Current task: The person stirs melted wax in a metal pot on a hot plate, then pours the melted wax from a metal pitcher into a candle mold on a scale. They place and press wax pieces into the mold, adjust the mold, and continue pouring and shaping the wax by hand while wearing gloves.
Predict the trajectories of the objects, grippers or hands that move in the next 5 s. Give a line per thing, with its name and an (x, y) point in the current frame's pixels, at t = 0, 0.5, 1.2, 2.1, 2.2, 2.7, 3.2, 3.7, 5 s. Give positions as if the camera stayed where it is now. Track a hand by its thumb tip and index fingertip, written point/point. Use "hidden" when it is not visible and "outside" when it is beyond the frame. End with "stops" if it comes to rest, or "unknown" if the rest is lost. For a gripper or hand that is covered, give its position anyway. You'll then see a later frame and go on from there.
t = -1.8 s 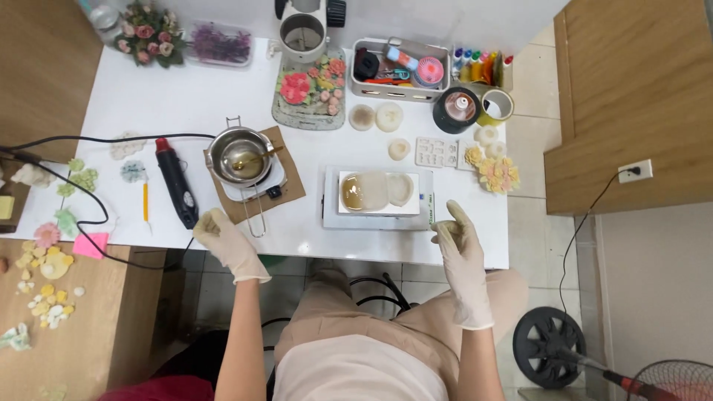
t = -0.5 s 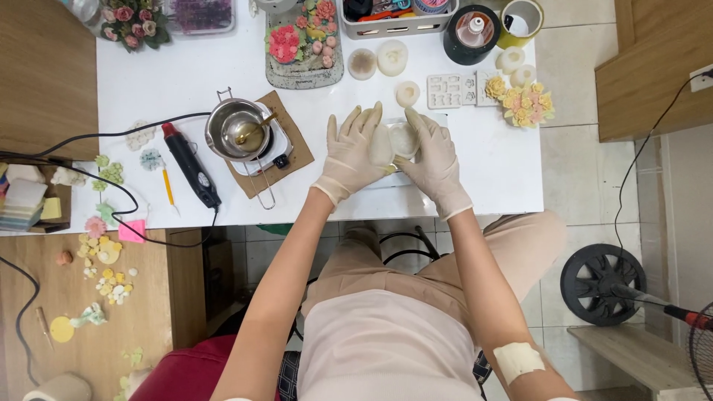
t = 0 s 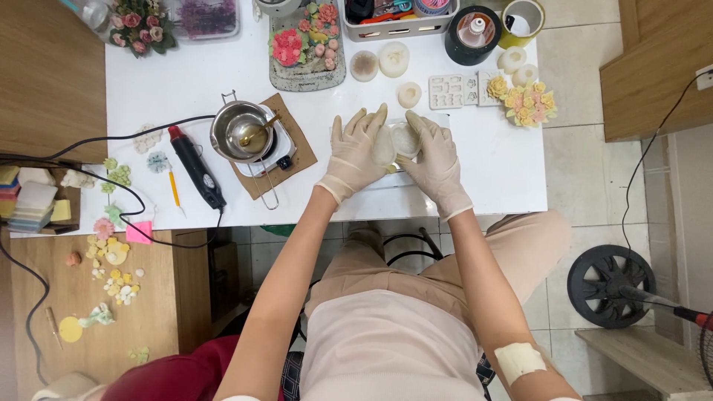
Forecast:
left hand: (396, 174)/(383, 105) (396, 174)/(382, 106) (393, 174)/(381, 106) (370, 187)/(334, 117) (362, 189)/(325, 125) (369, 178)/(332, 128) (372, 180)/(334, 136) (340, 160)/(343, 156) (346, 155)/(345, 149)
right hand: (398, 160)/(409, 114) (398, 159)/(409, 115) (397, 158)/(408, 117) (400, 165)/(412, 119) (402, 164)/(412, 120) (399, 163)/(406, 124) (396, 165)/(401, 130) stops

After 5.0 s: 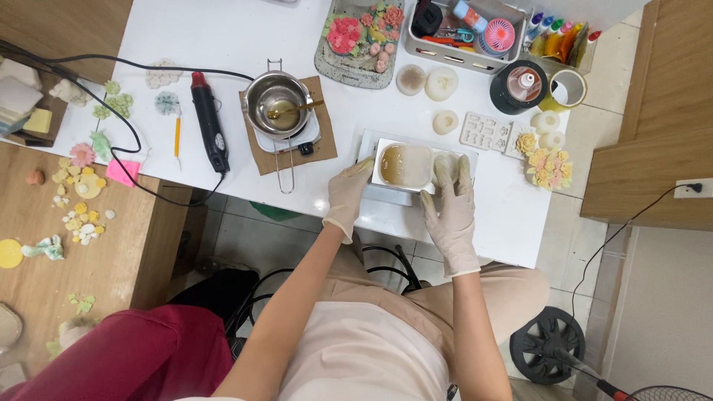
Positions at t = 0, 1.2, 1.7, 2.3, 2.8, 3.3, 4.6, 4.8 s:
left hand: (370, 166)/(369, 160) (451, 227)/(422, 221) unknown
right hand: (425, 194)/(440, 161) (527, 203)/(534, 179) (558, 255)/(564, 228) (545, 168)/(558, 121) (316, 188)/(334, 183) (268, 220)/(303, 220) (272, 240)/(302, 243) (330, 206)/(344, 216)

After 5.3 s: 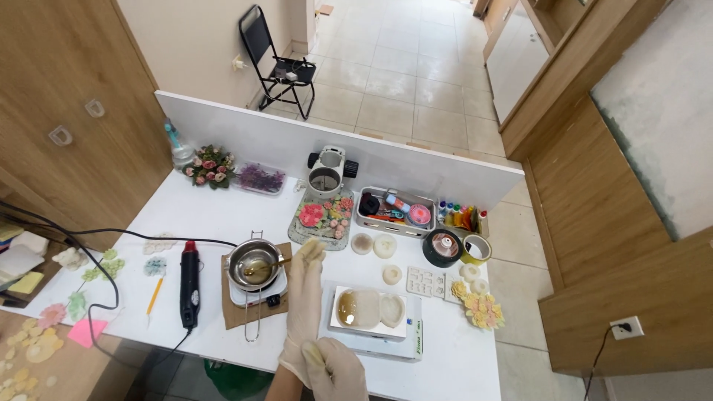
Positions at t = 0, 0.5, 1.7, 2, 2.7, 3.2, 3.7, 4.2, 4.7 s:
steel melting pot with gold spoon: (255, 265) (255, 265) (255, 265) (255, 265) (255, 265) (255, 265) (255, 265) (252, 278) (281, 257)
left hand: (315, 260)/(313, 243) (331, 240)/(327, 221) (310, 200)/(373, 181) (331, 188)/(396, 175) (410, 218)/(471, 210) (231, 265)/(229, 263) (237, 311)/(260, 323) (255, 312)/(255, 337) (275, 309)/(270, 332)
right hand: (307, 348)/(317, 359) (307, 338)/(325, 352) (312, 222)/(364, 198) (333, 253)/(369, 243) (392, 346)/(391, 328) (393, 321)/(380, 309) (408, 317)/(401, 310) (432, 327)/(428, 323) (434, 332)/(429, 329)

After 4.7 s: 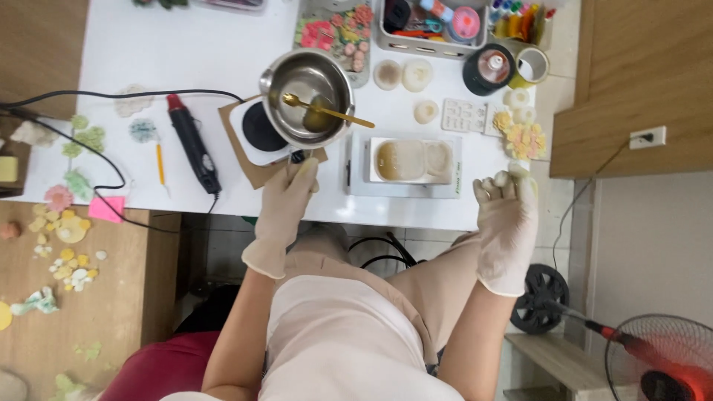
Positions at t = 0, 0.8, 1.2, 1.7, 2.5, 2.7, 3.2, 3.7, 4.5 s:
steel melting pot with gold spoon: (309, 99) (262, 119) (261, 119) (263, 114) (255, 116) stops
small white cylindrical silicone mold: (426, 111) (426, 111) (426, 111) (426, 111) (426, 111) (426, 111) (426, 111) (432, 104) (585, 161)
left hand: (313, 164)/(313, 189) (282, 167)/(281, 179) (282, 164)/(280, 177) (279, 157)/(284, 174) (236, 144)/(211, 139) (315, 103)/(296, 78) (413, 115)/(432, 78) (427, 116)/(438, 97) (583, 181)/(627, 110)
right hand: (526, 178)/(516, 172) (511, 170)/(500, 168) (506, 168)/(494, 167) (504, 166)/(491, 167) (525, 180)/(514, 179) (537, 189)/(525, 187) (563, 235)/(554, 236) (556, 237)/(546, 236) (613, 175)/(598, 151)

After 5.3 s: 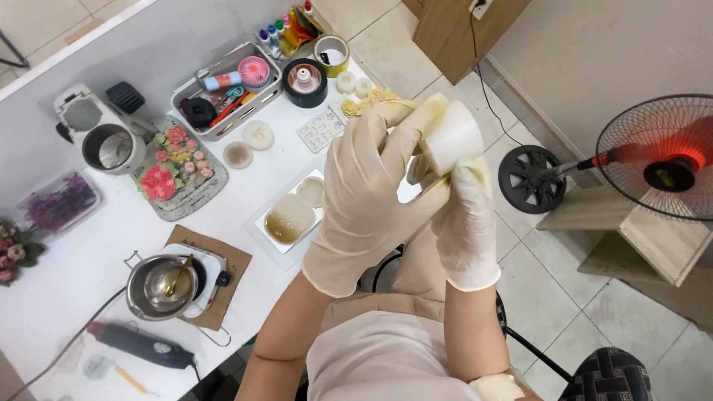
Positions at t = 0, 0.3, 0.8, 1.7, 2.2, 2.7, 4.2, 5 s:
small white cylindrical silicone mold: (451, 137) (427, 161) (343, 226) (331, 260) (419, 232) (430, 226) (403, 222) (404, 228)
left hand: (447, 176)/(432, 101) (420, 186)/(394, 131) (378, 241)/(327, 206) (359, 269)/(312, 236) (425, 264)/(390, 225) (438, 257)/(405, 211) (400, 278)/(359, 234) (411, 310)/(402, 296)
right hand: (462, 161)/(444, 128) (397, 190)/(448, 137) (339, 245)/(346, 204) (334, 280)/(336, 233) (432, 238)/(425, 205) (433, 241)/(434, 202) (405, 243)/(407, 203) (405, 243)/(396, 202)

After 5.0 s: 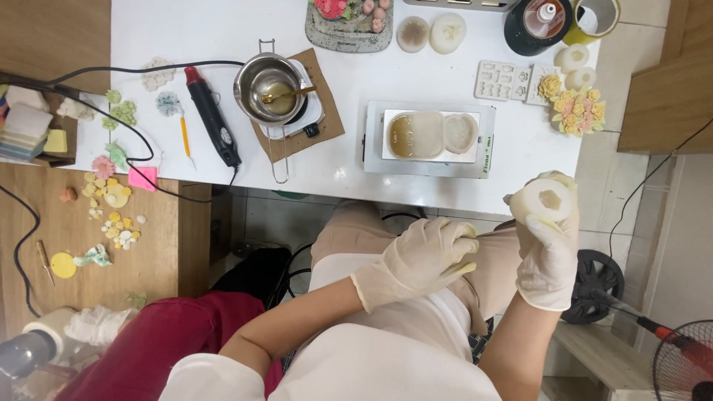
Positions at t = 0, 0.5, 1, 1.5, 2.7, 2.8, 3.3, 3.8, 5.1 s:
small white cylindrical silicone mold: (543, 203) (559, 202) (545, 186) (495, 192) (627, 206) (631, 211) (649, 217) (661, 231) (555, 203)
left hand: (472, 268)/(471, 252) (465, 260)/(459, 240) (454, 214)/(445, 195) (455, 170)/(444, 154) (572, 142)/(570, 121) (604, 157)/(612, 120) (646, 213)/(664, 166) (647, 210)/(668, 190) (574, 234)/(610, 177)
right hand: (529, 216)/(550, 176) (603, 207)/(533, 200) (581, 190)/(524, 179) (506, 178)/(502, 163) (673, 192)/(622, 179) (675, 203)/(629, 183) (710, 242)/(676, 181) (698, 248)/(651, 210) (612, 197)/(575, 170)

